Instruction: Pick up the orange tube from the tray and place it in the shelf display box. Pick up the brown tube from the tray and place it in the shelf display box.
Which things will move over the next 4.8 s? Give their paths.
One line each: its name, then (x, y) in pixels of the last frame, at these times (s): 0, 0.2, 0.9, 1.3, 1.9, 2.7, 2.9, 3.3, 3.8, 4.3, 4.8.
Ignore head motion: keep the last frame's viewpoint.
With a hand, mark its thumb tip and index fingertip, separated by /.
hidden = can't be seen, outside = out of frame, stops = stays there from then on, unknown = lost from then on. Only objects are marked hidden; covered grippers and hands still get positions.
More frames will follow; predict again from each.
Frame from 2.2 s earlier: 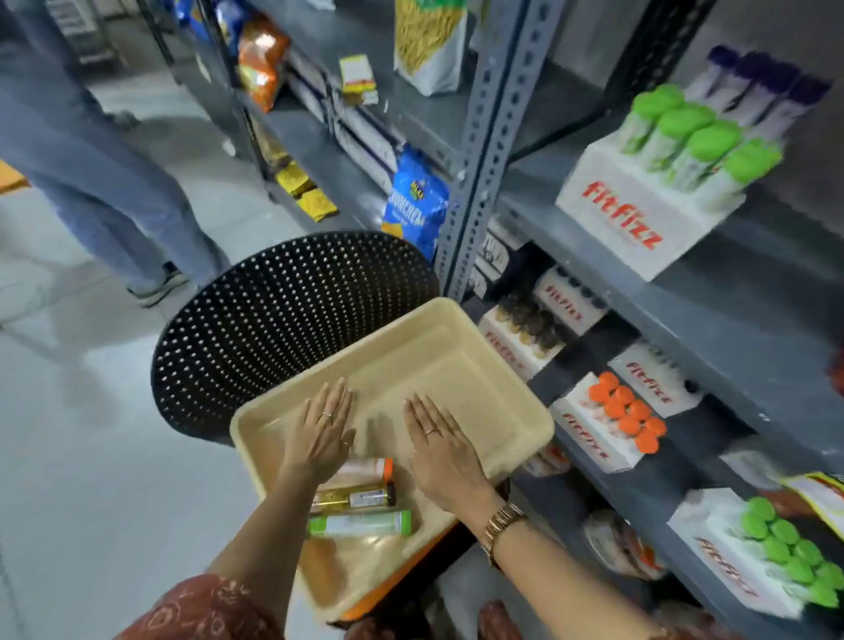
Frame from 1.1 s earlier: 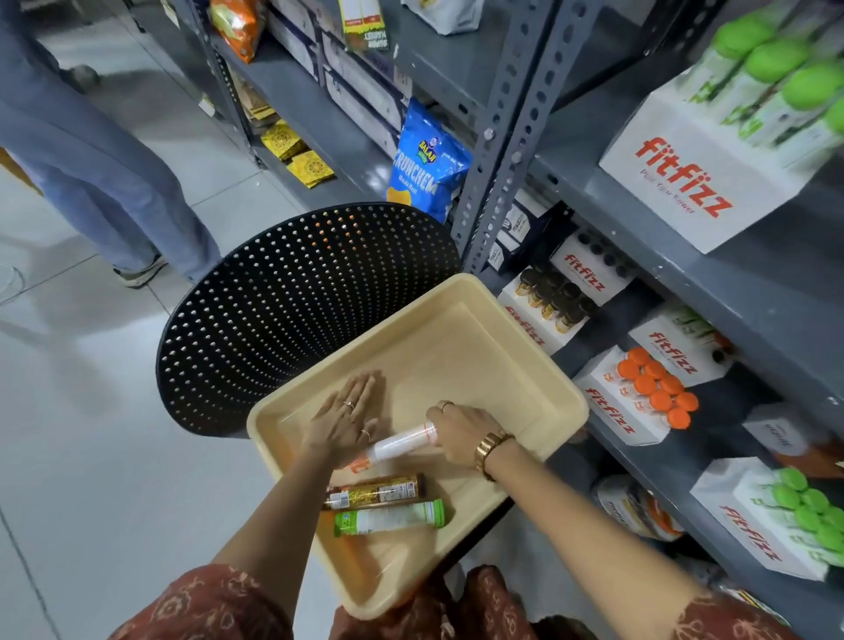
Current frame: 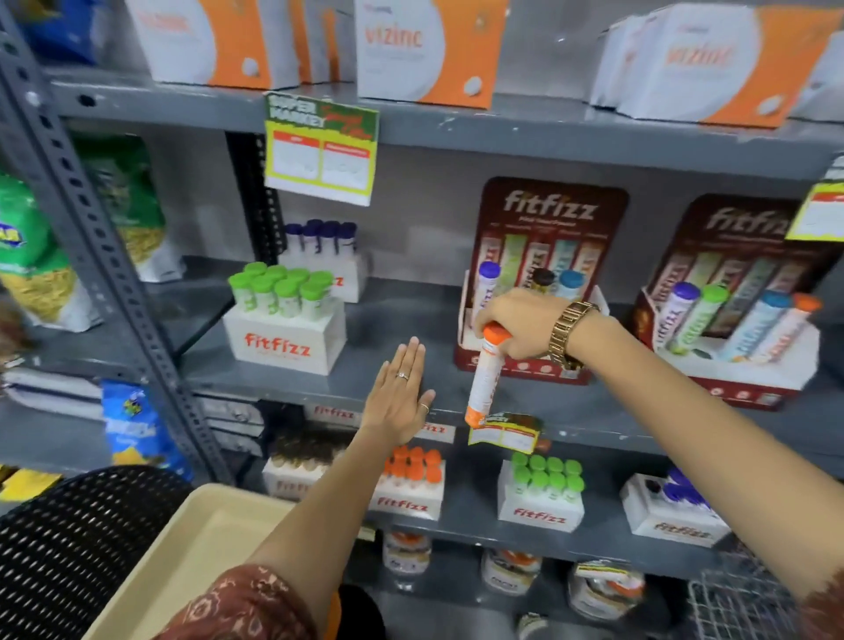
white tube with orange cap: (485, 377) (522, 359) (537, 321) (556, 325) (585, 305) stops
left hand: (429, 386)/(416, 343) (452, 380)/(437, 344) (455, 388)/(440, 362) (456, 389)/(442, 362) (456, 389)/(440, 362) (451, 389)/(437, 362) (394, 415)/(382, 390) (252, 540)/(237, 514) outside outside outside
right hand: (495, 345)/(475, 335) (539, 331)/(529, 322) (533, 317)/(530, 295) (553, 314)/(554, 295) (595, 288)/(587, 271) (564, 290)/(549, 245) (500, 303)/(485, 290) (336, 474)/(319, 471) outside outside outside

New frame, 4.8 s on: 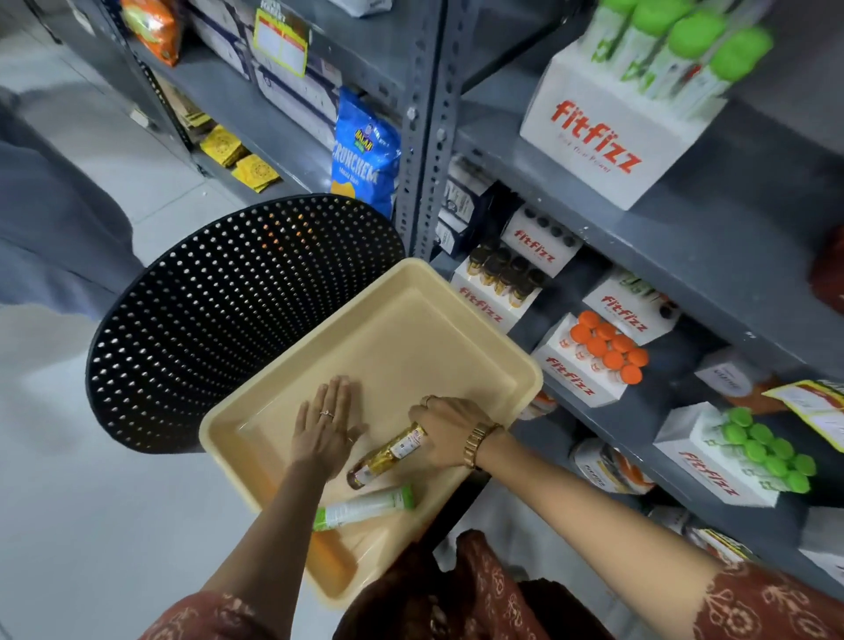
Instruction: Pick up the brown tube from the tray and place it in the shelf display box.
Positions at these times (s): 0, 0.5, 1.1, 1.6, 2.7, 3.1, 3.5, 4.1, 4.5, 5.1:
brown and gold tube: (388, 455) (624, 381) outside outside outside outside outside outside outside outside
left hand: (361, 418)/(342, 377) (568, 322)/(569, 265) (811, 354)/(812, 300) (810, 353)/(810, 300) outside outside outside outside outside outside
right hand: (431, 438)/(422, 423) (683, 377)/(675, 366) outside outside outside outside outside outside outside outside

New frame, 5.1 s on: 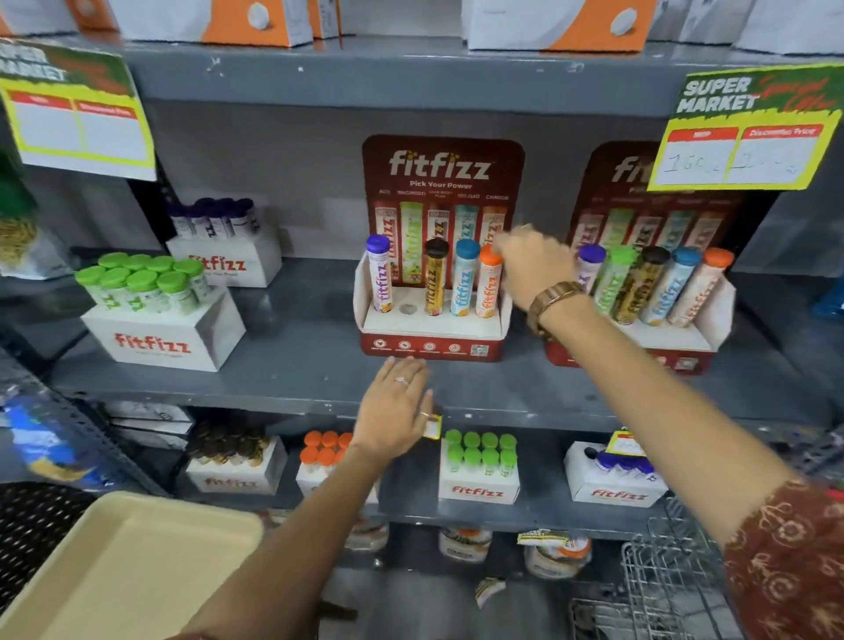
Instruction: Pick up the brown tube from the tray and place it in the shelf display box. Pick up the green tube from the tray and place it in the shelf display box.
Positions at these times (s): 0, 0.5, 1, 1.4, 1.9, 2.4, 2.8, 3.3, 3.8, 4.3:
green-capped tube: hidden outside outside outside outside (218, 536) (364, 376) (432, 299) (427, 273) (409, 269)
left hand: (420, 391)/(417, 375) (156, 542)/(152, 517) outside outside outside (173, 511)/(156, 469) (313, 393)/(302, 353) (363, 372)/(348, 347) stops
right hand: (511, 265)/(490, 251) (228, 463)/(219, 455) outside outside outside (225, 514)/(228, 494) (363, 374)/(366, 347) (433, 300)/(443, 282) (415, 269)/(417, 240) (402, 261)/(405, 230)

